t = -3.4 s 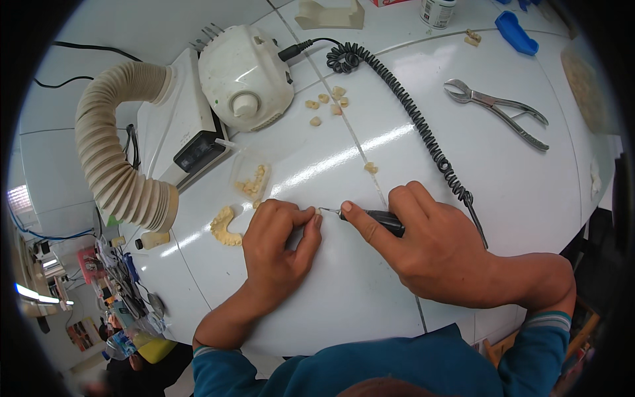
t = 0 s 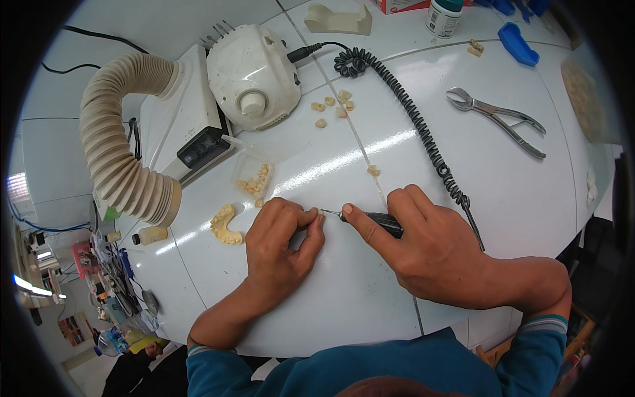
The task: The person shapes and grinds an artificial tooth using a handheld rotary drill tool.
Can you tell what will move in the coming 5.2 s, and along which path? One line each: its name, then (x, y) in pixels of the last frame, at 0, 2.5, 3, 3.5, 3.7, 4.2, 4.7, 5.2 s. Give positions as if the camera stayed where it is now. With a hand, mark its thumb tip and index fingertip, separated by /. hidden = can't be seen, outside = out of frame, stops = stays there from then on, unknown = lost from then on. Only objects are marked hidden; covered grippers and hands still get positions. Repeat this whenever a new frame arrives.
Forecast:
black rotary drill handpiece: (387, 224) (389, 223) (388, 224) (394, 216) (395, 209) (399, 193) stops
small ivory artificial tooth: (319, 212) hidden (321, 212) (315, 210) (314, 205) (308, 199) stops
right hand: (390, 238)/(362, 206) (392, 238)/(364, 206) (392, 239)/(363, 206) (404, 233)/(362, 204) (404, 226)/(364, 199) (407, 210)/(367, 180) (402, 210)/(366, 186) (402, 210)/(368, 185)

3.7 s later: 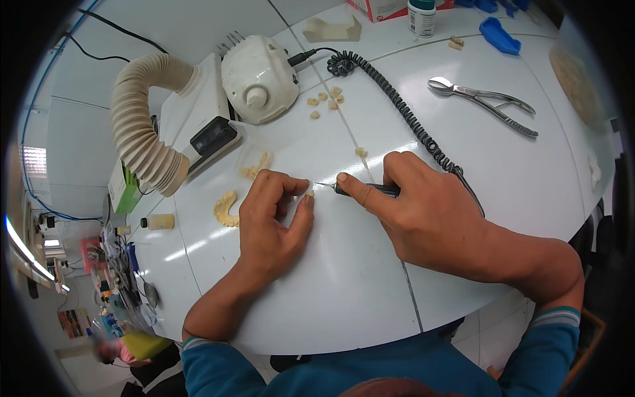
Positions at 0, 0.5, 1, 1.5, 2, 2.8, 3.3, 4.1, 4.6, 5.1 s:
black rotary drill handpiece: (385, 192) (389, 176) (385, 177) (386, 175) (386, 176) (376, 180) (378, 193) stops
small ivory artificial tooth: (310, 192) (306, 188) (297, 184) (301, 182) (307, 184) (307, 185) (325, 193) stops
left hand: (305, 200)/(299, 190) (302, 193)/(297, 189) (300, 190)/(290, 183) (303, 188)/(293, 182) (305, 189)/(299, 184) (307, 192)/(298, 181) (315, 202)/(318, 190) (321, 206)/(321, 190) (327, 205)/(317, 197) (327, 206)/(317, 199)
right hand: (396, 210)/(354, 180) (399, 195)/(357, 163) (393, 194)/(356, 169) (394, 194)/(358, 168) (392, 194)/(357, 169) (382, 196)/(357, 166) (371, 211)/(392, 191) stops

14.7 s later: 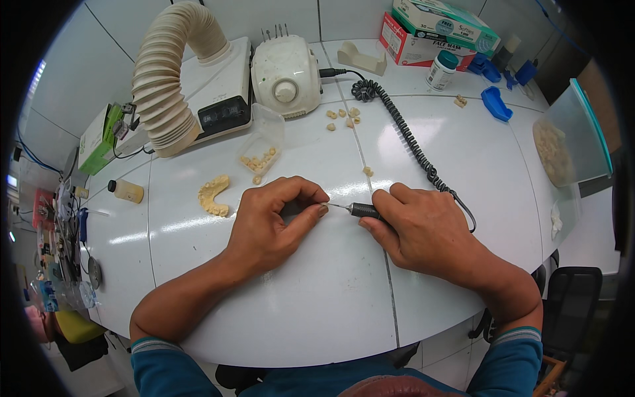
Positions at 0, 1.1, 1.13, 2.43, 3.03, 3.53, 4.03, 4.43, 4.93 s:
black rotary drill handpiece: (374, 211) (374, 210) (374, 210) (373, 210) (373, 210) (373, 210) (379, 200) (382, 197) (388, 211)
right hand: (366, 223)/(385, 214) (365, 223)/(385, 210) (365, 223)/(385, 210) (363, 223)/(383, 211) (363, 223)/(383, 211) (364, 223)/(383, 210) (370, 209)/(387, 203) (373, 205)/(389, 203) (375, 223)/(392, 211)

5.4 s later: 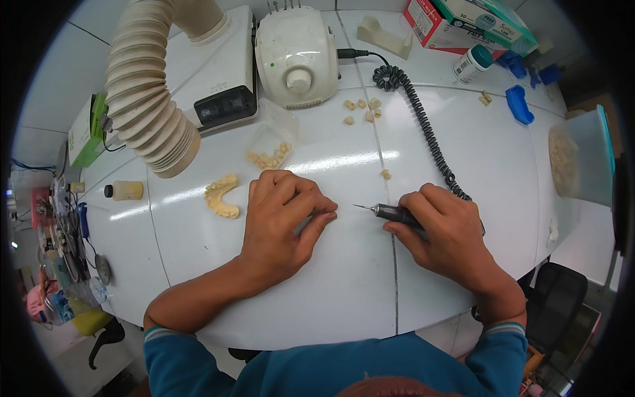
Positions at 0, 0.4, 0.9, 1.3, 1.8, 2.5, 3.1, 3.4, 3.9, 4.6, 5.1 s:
left hand: (324, 218)/(327, 209) (320, 223)/(325, 206) (318, 223)/(325, 210) (318, 221)/(325, 209) (325, 223)/(325, 215) (327, 229)/(336, 217) (329, 229)/(337, 217) (329, 229)/(337, 218) (327, 227)/(336, 216) (328, 221)/(325, 199) (322, 216)/(324, 209)
right hand: (389, 227)/(409, 212) (393, 226)/(406, 210) (396, 229)/(396, 208) (395, 230)/(396, 208) (398, 232)/(392, 205) (397, 230)/(388, 204) (402, 230)/(377, 202) (402, 231)/(377, 204) (393, 229)/(375, 204) (397, 224)/(380, 196) (393, 225)/(385, 194)

